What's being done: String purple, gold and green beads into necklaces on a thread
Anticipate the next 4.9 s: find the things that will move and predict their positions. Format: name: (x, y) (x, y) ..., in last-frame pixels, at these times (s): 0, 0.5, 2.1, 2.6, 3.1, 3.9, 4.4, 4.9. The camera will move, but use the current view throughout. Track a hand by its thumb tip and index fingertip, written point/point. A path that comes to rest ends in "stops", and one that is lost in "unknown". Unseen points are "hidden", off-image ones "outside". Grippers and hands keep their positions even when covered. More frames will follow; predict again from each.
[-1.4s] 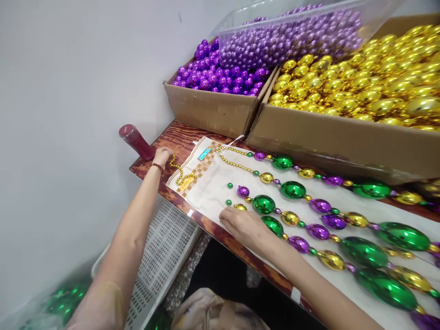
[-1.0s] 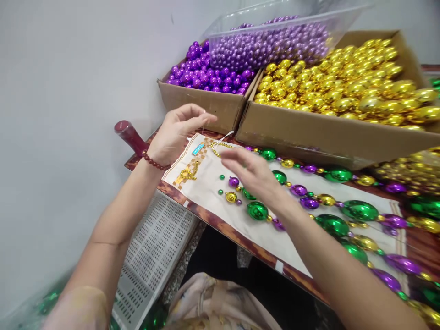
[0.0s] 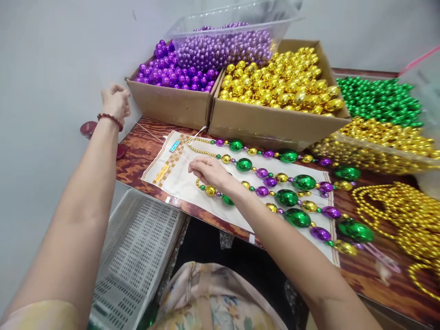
purple, gold and green bead necklace: (287, 204) (290, 201) (279, 195) (276, 198) (281, 196) (278, 197) (276, 198) (273, 200)
left hand: (129, 98)/(130, 95) (178, 154)/(184, 159) unknown
right hand: (192, 164)/(191, 171) (178, 155)/(177, 164) (179, 178)/(178, 188) (194, 184)/(194, 193) (177, 167)/(173, 175) (173, 164)/(171, 172) (178, 165)/(175, 174) (184, 155)/(179, 161)

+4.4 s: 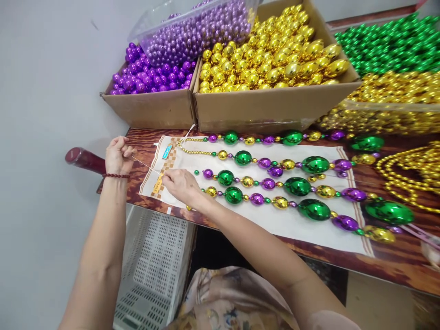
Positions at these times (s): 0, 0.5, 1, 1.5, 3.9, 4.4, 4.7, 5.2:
purple, gold and green bead necklace: (280, 194) (278, 196) (274, 197) (286, 192) (266, 196) (239, 196) (243, 185) (241, 181)
pink thread snips: (422, 236) (422, 236) (422, 236) (422, 236) (284, 171) (177, 174) (175, 171) (175, 178)
left hand: (124, 135)/(124, 140) (134, 171)/(137, 174) (167, 168)/(168, 164) (177, 183)/(177, 182) (158, 192)/(159, 191) (155, 192)/(157, 192) stops
right hand: (167, 178)/(166, 187) (172, 164)/(169, 170) (166, 165)/(164, 168) (186, 143)/(186, 145) (275, 170)/(264, 165) (190, 171)/(185, 172) (182, 168)/(178, 166) (186, 179)/(183, 177)

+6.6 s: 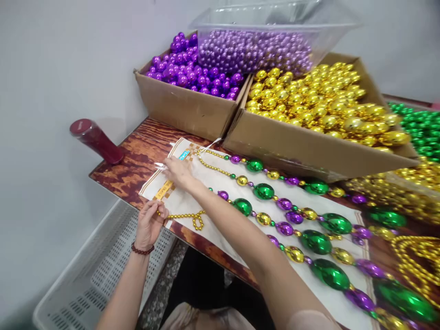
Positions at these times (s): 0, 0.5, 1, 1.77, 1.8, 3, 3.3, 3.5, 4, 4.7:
purple, gold and green bead necklace: (289, 238) (273, 236) (277, 238) (333, 279) (344, 285) (294, 244) (285, 240) (282, 244) (289, 248) (316, 255)
pink thread snips: (162, 166) (168, 173) stops
left hand: (158, 204)/(160, 203) (159, 204)/(161, 203) (160, 202)/(161, 202) (220, 192)/(217, 191) (229, 190)/(224, 189) (235, 183)/(233, 189) (221, 179)/(220, 185) (224, 179)/(221, 185) (222, 181)/(219, 185) (224, 187)/(220, 185)
right hand: (165, 171)/(165, 166) (222, 161)/(219, 162) (210, 177)/(206, 178) (308, 177)/(299, 178) (337, 181)/(326, 181) (252, 160)/(245, 163) (247, 164)/(244, 164) (227, 189)/(227, 189) (234, 190)/(229, 194) (216, 190)/(212, 193)

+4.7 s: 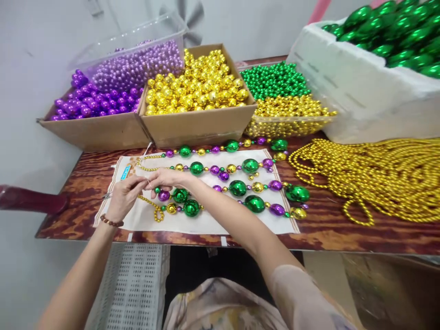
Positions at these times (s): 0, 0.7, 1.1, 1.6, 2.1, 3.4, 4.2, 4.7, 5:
left hand: (148, 183)/(149, 183) (147, 190)/(146, 191) (149, 186)/(150, 188) (148, 189)/(150, 192) (144, 188)/(147, 191) (151, 188)/(152, 190) (137, 180)/(137, 183) (128, 174)/(128, 177) (130, 171)/(131, 174)
right hand: (147, 188)/(146, 191) (152, 192)/(156, 197) (148, 192)/(146, 193) (166, 170)/(163, 171) (157, 169)/(158, 166) (154, 190)/(148, 191) (164, 191)/(168, 198) (161, 185)/(162, 196) (148, 187)/(153, 194)

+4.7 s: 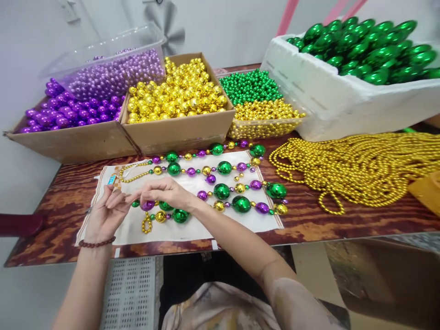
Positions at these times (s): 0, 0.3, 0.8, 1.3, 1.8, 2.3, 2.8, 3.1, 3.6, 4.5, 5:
purple, gold and green bead necklace: (219, 200) (223, 200) (229, 201) (230, 204) (224, 203) (221, 202) (221, 203) (224, 206) (170, 261) hidden hidden
left hand: (110, 185)/(110, 188) (112, 182)/(112, 185) (118, 183)/(119, 187) (122, 180)/(123, 183) (147, 214)/(146, 221) (141, 205)/(144, 208) (124, 192)/(123, 200) (129, 197)/(128, 203) unknown
right hand: (142, 195)/(145, 206) (128, 199)/(135, 205) (132, 206)/(135, 210) (133, 197)/(135, 204) (146, 185)/(150, 192) (146, 193)/(149, 200) (146, 198)/(146, 204) (144, 202)/(145, 210) unknown

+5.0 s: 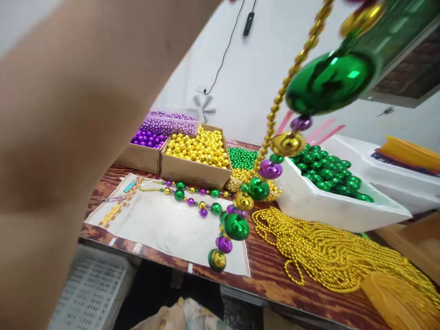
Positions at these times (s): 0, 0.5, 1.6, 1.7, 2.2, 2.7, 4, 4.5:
purple, gold and green bead necklace: (208, 195) (208, 179) (178, 209) (177, 213) (198, 210) (219, 196) (220, 188) (208, 205)

